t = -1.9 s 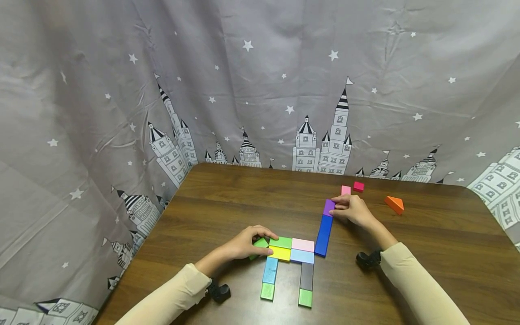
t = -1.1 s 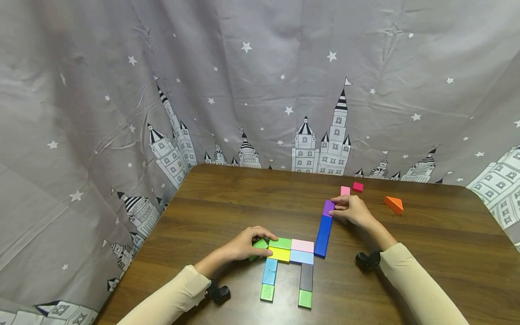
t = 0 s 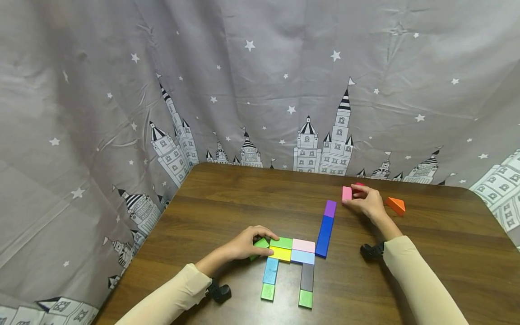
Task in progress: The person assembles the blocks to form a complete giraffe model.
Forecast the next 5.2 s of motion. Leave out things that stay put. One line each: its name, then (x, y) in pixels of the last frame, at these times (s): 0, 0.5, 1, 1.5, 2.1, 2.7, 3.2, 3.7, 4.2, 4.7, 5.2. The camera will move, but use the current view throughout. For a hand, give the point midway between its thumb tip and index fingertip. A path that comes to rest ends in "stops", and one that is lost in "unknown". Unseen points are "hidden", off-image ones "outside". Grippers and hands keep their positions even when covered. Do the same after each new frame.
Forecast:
bright pink rectangular block: (347, 194) (347, 194) (346, 194) (346, 194) (340, 191) (336, 192) stops
right hand: (337, 193) (337, 194) (337, 195) (337, 194) (330, 192) (327, 191) (326, 191) (325, 193) (326, 193) (335, 185) (349, 182)

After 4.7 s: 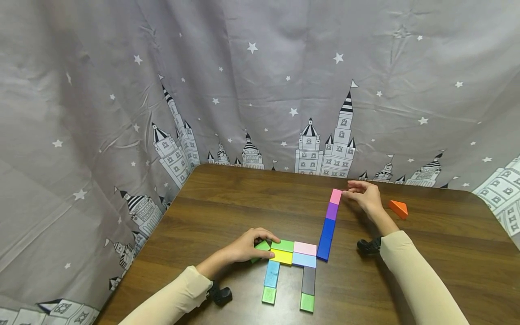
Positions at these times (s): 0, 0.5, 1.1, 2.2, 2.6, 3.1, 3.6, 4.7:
small red block: (363, 187) (363, 187) (363, 189) (360, 189) (353, 187) (347, 187) (343, 187) (341, 186)
right hand: (336, 188) (351, 184) (354, 189) (353, 190) (346, 187) (337, 187) stops

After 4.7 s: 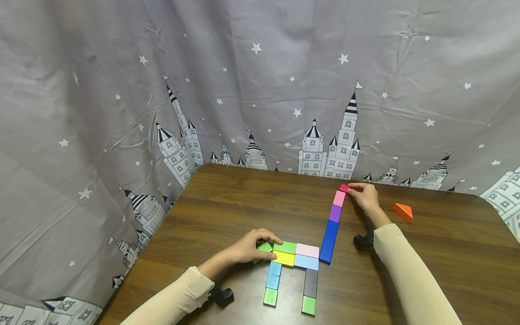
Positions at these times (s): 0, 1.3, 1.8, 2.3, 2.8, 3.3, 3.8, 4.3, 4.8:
right hand: (339, 187) (337, 187) (336, 187) (338, 186) (354, 181) (380, 188) (392, 200) (391, 209) (393, 212)

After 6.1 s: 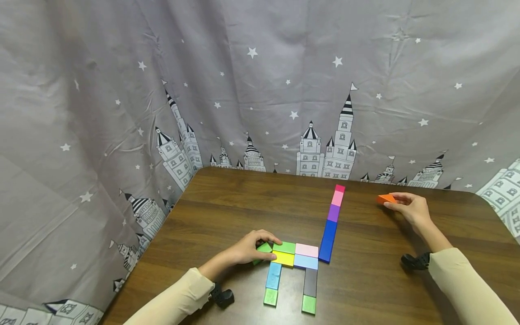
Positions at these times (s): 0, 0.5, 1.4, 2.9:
orange triangular block: (388, 200) (374, 197) (362, 193) (353, 191)
right hand: (377, 199) (363, 196) (351, 192) (344, 191)

